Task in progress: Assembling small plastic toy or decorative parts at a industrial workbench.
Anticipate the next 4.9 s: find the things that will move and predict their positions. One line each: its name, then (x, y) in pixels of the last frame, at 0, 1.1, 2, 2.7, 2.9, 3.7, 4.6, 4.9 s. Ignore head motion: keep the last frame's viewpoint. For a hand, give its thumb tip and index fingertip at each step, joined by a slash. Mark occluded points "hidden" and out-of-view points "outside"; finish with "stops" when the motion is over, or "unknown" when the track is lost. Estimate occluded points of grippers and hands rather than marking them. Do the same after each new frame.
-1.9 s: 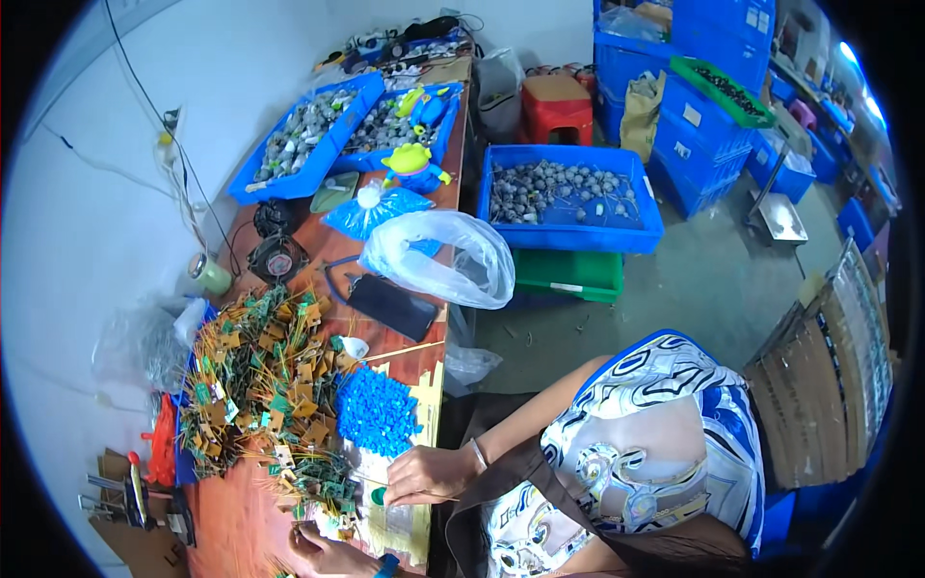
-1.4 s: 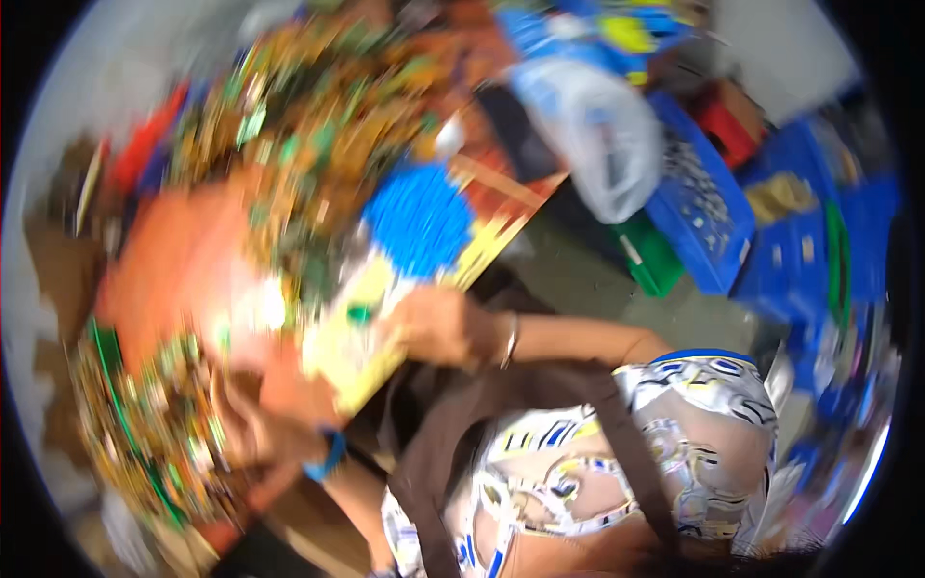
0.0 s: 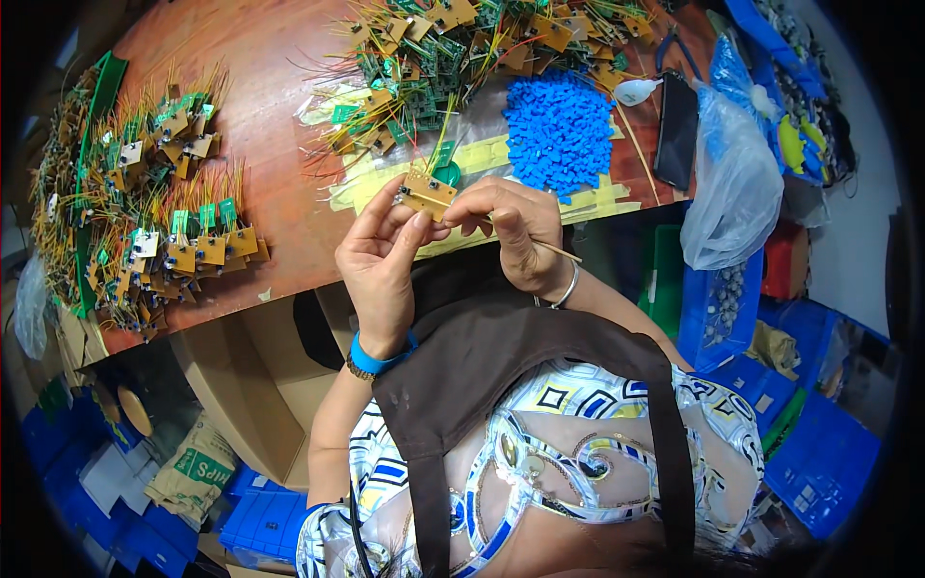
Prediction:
thin wooden stick: (499, 225) (532, 136) (515, 235) (502, 202) (503, 203) (506, 213) (531, 209) (519, 207)
brown circuit board with wires: (426, 195) (412, 185) (441, 189) (453, 199) (452, 200) (399, 205) hidden hidden
left hand: (424, 213)/(403, 173) (412, 204)/(389, 165) (443, 209)/(426, 167) (460, 213)/(445, 173) (462, 215)/(447, 174) (365, 205)/(367, 184) (395, 134)/(386, 122) (414, 104)/(401, 88)
right hand: (512, 216)/(454, 218) (511, 153)/(515, 134) (477, 196)/(472, 180) (471, 192)/(467, 177) (469, 193)/(468, 177) (464, 202)/(455, 181) (491, 193)/(486, 180) (485, 191)/(480, 178)

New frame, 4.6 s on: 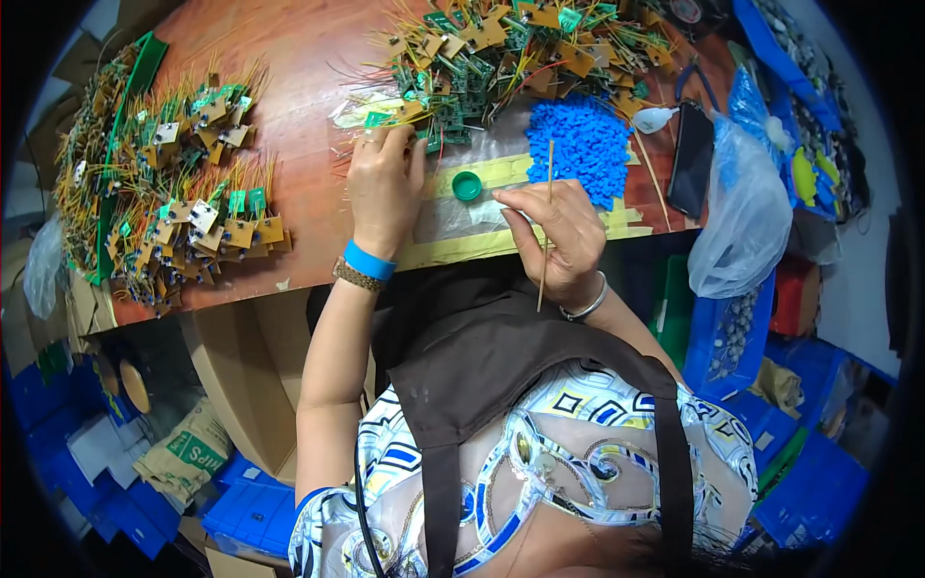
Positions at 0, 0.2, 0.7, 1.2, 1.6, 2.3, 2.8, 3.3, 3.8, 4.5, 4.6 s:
thin wooden stick: (546, 225) (536, 223) (543, 231) (530, 217) (544, 219) (546, 241) (866, 423) hidden hidden (710, 354) (702, 355)
brown circuit board with wires: hidden hidden (374, 114) (366, 169) (426, 171) (470, 174) (521, 165) (572, 156) (561, 173) (534, 188) (535, 188)
left hand: (426, 144)/(419, 133) (446, 118)/(435, 102) (369, 108)/(361, 89) (345, 169)/(337, 145) (423, 185)/(409, 148) (459, 189)/(450, 147) (513, 186)/(521, 155) (566, 175)/(569, 145) (555, 199)/(565, 168) (530, 200)/(530, 160) (529, 202)/(529, 161)
right hand: (511, 207)/(506, 194) (505, 205)/(501, 192) (507, 212)/(507, 198) (520, 191)/(488, 196) (561, 203)/(506, 204) (497, 219)/(494, 211) (788, 416)/(787, 368) unknown

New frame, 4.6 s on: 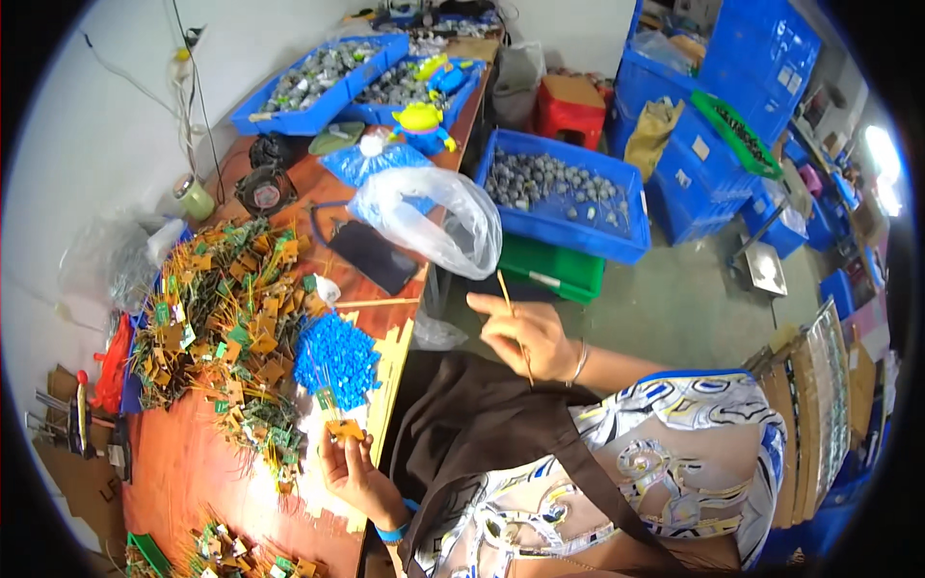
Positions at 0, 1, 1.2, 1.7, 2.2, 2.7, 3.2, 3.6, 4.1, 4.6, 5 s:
thin wooden stick: (516, 328) (502, 330) (449, 370) (372, 405) (364, 419) (382, 407) (407, 390) (450, 342) (458, 381) (399, 420) (355, 475)
brown circuit board with wires: (344, 431) (336, 454) (330, 467) (342, 518) (336, 492) (333, 464) (329, 428) (326, 375) (383, 427) (368, 438) (340, 489)
left hand: (350, 440)/(325, 425) (340, 463)/(318, 446) (334, 480)/(309, 468) (347, 525)/(323, 518) (342, 500)/(318, 492) (338, 473)/(317, 462) (338, 436)/(323, 422) (327, 387)/(307, 363) (385, 432)/(368, 417) (366, 448)/(350, 433) (349, 498)/(325, 485)
right hand: (490, 335)/(495, 329) (480, 342)/(485, 336) (427, 385)/(428, 382) (366, 415)/(360, 412) (360, 428)/(348, 424) (372, 431)/(356, 424) (380, 400)/(375, 396) (412, 362)/(409, 356) (430, 390)/(430, 388) (372, 430)/(363, 430) (346, 484)/(334, 492)

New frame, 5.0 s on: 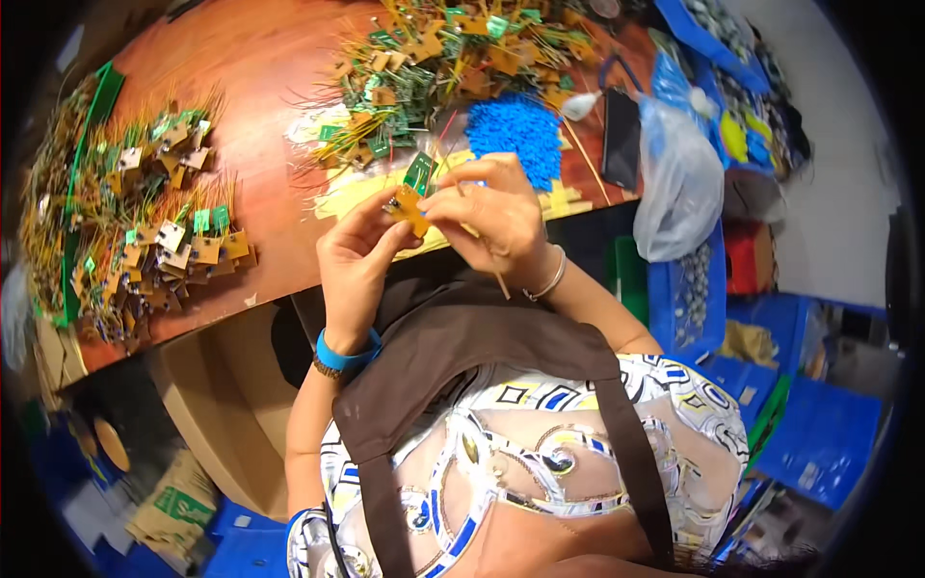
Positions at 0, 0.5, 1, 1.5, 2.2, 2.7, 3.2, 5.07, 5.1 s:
thin wooden stick: (474, 224) (448, 221) (456, 199) (453, 201) (452, 209) (464, 216) (482, 213) (469, 202) (470, 201)
brown circuit board with wires: (409, 210) (413, 209) (415, 205) (410, 204) (160, 245) hidden hidden hidden hidden
left hand: (406, 227)/(400, 190) (414, 217)/(408, 184) (415, 212)/(409, 181) (412, 213)/(406, 181) (157, 248)/(152, 234) (153, 223)/(140, 212) (327, 181)/(327, 169) (266, 204)/(259, 195) (266, 204)/(259, 193)
right hand: (443, 217)/(437, 211) (427, 205)/(414, 188) (429, 194)/(427, 179) (421, 194)/(419, 183) (422, 196)/(412, 179) (436, 210)/(427, 192) (453, 201)/(449, 181) (451, 180)/(440, 193) (450, 180)/(440, 193)

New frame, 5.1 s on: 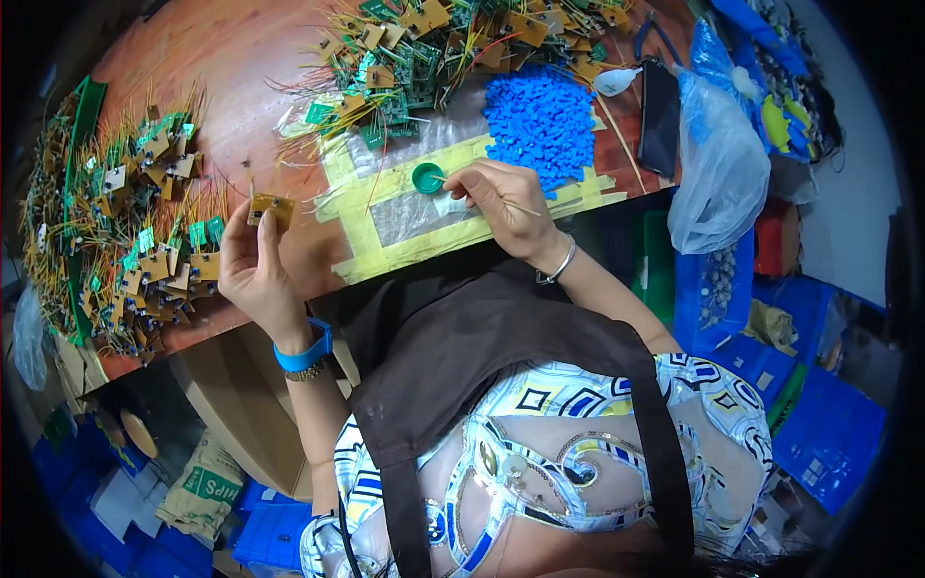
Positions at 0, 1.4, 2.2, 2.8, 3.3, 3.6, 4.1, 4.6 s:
thin wooden stick: (491, 197) (466, 219) (507, 141) (472, 197) (473, 201) (469, 198) (476, 205) (497, 196)
brown circuit board with wires: (270, 212) (405, 187) (408, 197) (426, 200) (430, 210) (424, 208) (300, 220) hidden
left hand: (262, 213)/(253, 201) (397, 202)/(387, 171) (406, 213)/(388, 175) (428, 211)/(417, 178) (434, 218)/(426, 183) (421, 210)/(419, 182) (268, 224)/(280, 208) (144, 267)/(134, 265)
right hand: (468, 176)/(456, 186) (443, 217)/(432, 206) (487, 157)/(488, 142) (440, 200)/(432, 181) (441, 200)/(434, 179) (437, 198)/(427, 177) (429, 199)/(415, 181) (457, 192)/(448, 174)

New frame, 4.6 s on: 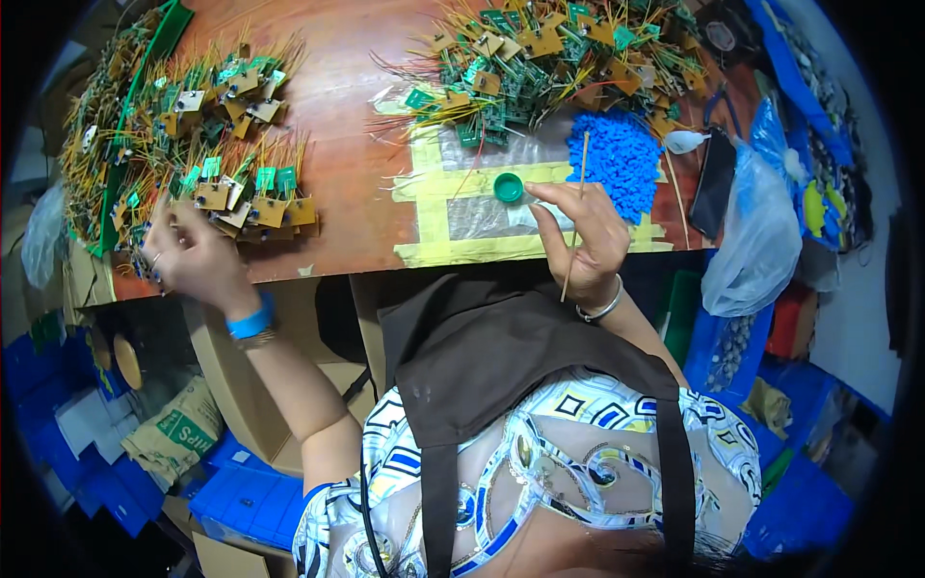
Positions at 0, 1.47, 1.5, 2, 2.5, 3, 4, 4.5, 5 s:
thin wooden stick: (575, 217) (599, 247) (600, 250) (556, 223) (536, 220) (538, 233) (578, 213) (568, 209) (548, 200)
brown circuit board with wires: hidden (376, 132) (359, 138) (414, 176) (467, 182) (479, 186) (435, 178) (420, 173) (495, 186)
left hand: (198, 195)/(188, 190) (397, 144)/(389, 109) (377, 145)/(364, 113) (395, 176)/(384, 152) (466, 196)/(449, 161) (476, 201)/(459, 165) (440, 192)/(421, 155) (424, 184)/(407, 152) (502, 209)/(490, 169)
right hand: (538, 205)/(540, 186) (579, 218)/(545, 192) (577, 213)/(543, 195) (543, 200)/(528, 205) (540, 211)/(502, 205) (525, 226)/(515, 212) (558, 214)/(565, 203) (550, 206)/(556, 198) (517, 206)/(527, 193)

